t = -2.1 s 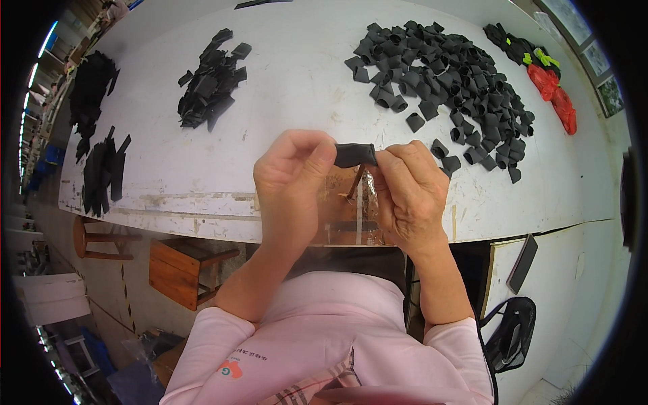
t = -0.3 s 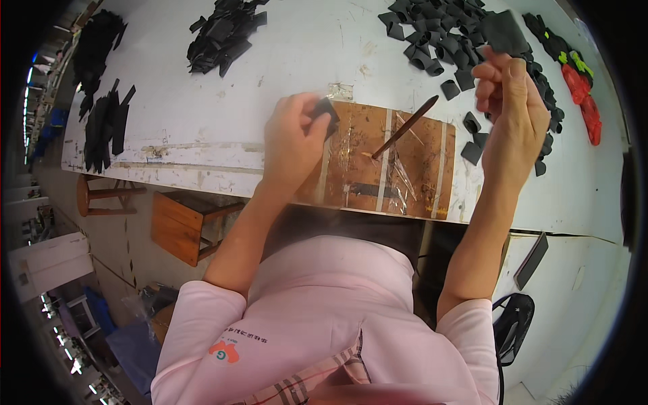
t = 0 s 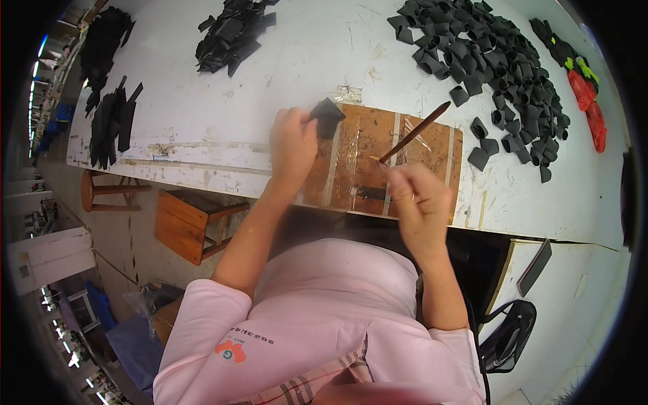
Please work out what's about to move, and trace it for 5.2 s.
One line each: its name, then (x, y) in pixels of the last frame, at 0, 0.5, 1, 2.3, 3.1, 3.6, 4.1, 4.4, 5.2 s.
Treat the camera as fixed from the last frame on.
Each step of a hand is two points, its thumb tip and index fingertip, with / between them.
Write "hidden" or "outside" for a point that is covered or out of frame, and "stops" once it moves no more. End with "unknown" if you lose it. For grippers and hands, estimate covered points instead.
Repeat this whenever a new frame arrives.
black fabric sleeve: (326, 124) (385, 191) (386, 199) (419, 111) (425, 129) (407, 114) (403, 115) (531, 34) hidden
black fabric sleeve: hidden (325, 117) (325, 117) hidden hidden hidden hidden hidden (377, 163)
left hand: (313, 127)/(306, 118) (364, 197)/(369, 187) (375, 191)/(375, 191) (386, 103)/(399, 83) (432, 119)/(439, 107) (371, 96)/(381, 94) (403, 115)/(403, 115) (346, 103)/(338, 96) (361, 159)/(367, 151)
right hand: (395, 175)/(393, 176) (399, 176)/(395, 167) (390, 188)/(397, 170) (442, 96)/(429, 119) (407, 148)/(439, 115) (428, 139)/(433, 120) (429, 135)/(434, 124) (509, 75)/(490, 77) (380, 176)/(387, 172)

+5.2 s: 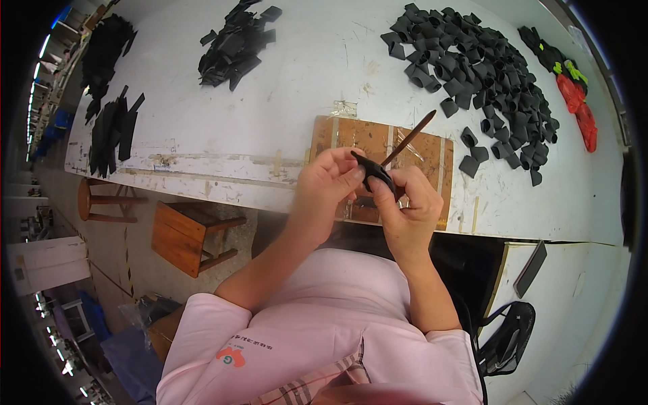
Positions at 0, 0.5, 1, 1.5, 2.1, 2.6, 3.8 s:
black fabric sleeve: (374, 172) (384, 174) (387, 166) (397, 173) (408, 131) (417, 139) (404, 129)
left hand: (359, 170)/(364, 162) (378, 181)/(379, 177) (376, 172)/(374, 166) (380, 165)/(384, 148) (386, 119)/(391, 107) (426, 129)/(426, 109) (398, 139)/(393, 144)
right hand: (377, 184)/(383, 181) (386, 191)/(394, 183) (393, 182)/(397, 173) (419, 166)/(413, 180) (426, 117)/(414, 140) (405, 156)/(427, 131) (421, 136)/(422, 128)

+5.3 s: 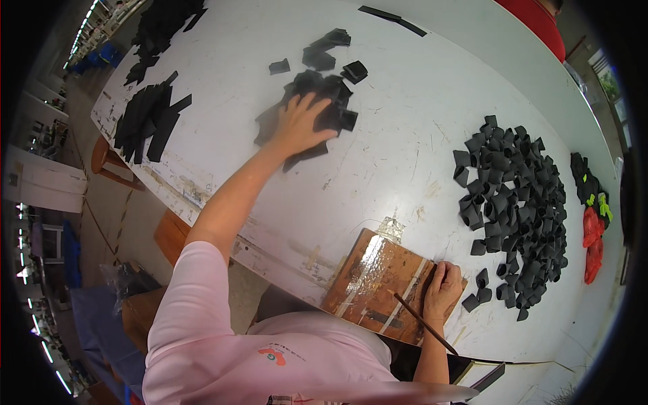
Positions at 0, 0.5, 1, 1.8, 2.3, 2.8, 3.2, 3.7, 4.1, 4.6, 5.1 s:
pile of flat black fabric pieces: (304, 116) (298, 196) (298, 206) stops
small bunch of black fabric pieces: (326, 51) (326, 51) (330, 45) (333, 79) (387, 188) (375, 257) (365, 259) stops
small black fabric piece: (279, 67) (279, 67) (279, 67) (279, 67) (279, 67) (279, 67) (279, 67) (294, 74) hidden hidden hidden
pair of black fabric pieces: hidden hidden hidden hidden (378, 155) (379, 160) (379, 160) (379, 160) (392, 168) (400, 201) hidden
left hand: (331, 136)/(326, 102) (316, 243)/(322, 204) (339, 78)/(340, 42) (349, 76)/(346, 74) (399, 194)/(393, 189) (374, 296)/(387, 277) (329, 119)/(334, 110) (294, 78)/(291, 77) (376, 178)/(385, 172) (380, 202)/(389, 199) (354, 257)/(362, 254)
right hand: (444, 265)/(443, 267) (443, 267)/(441, 270) (441, 273)/(441, 275) (441, 274)/(441, 275) (443, 268)/(442, 270) (444, 263)/(443, 266) (444, 265)/(442, 268) (440, 266)/(440, 268) (440, 265)/(439, 267) (437, 260)/(437, 263) (467, 197)/(475, 184)

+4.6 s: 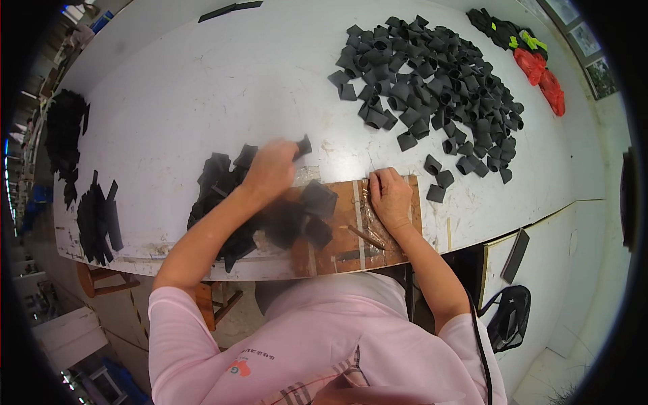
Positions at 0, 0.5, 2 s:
left hand: (286, 161)/(292, 154) (290, 219)/(294, 212) (329, 279)/(332, 274)
right hand: (374, 176)/(377, 179) (369, 107)/(371, 91) (346, 272)/(337, 256)

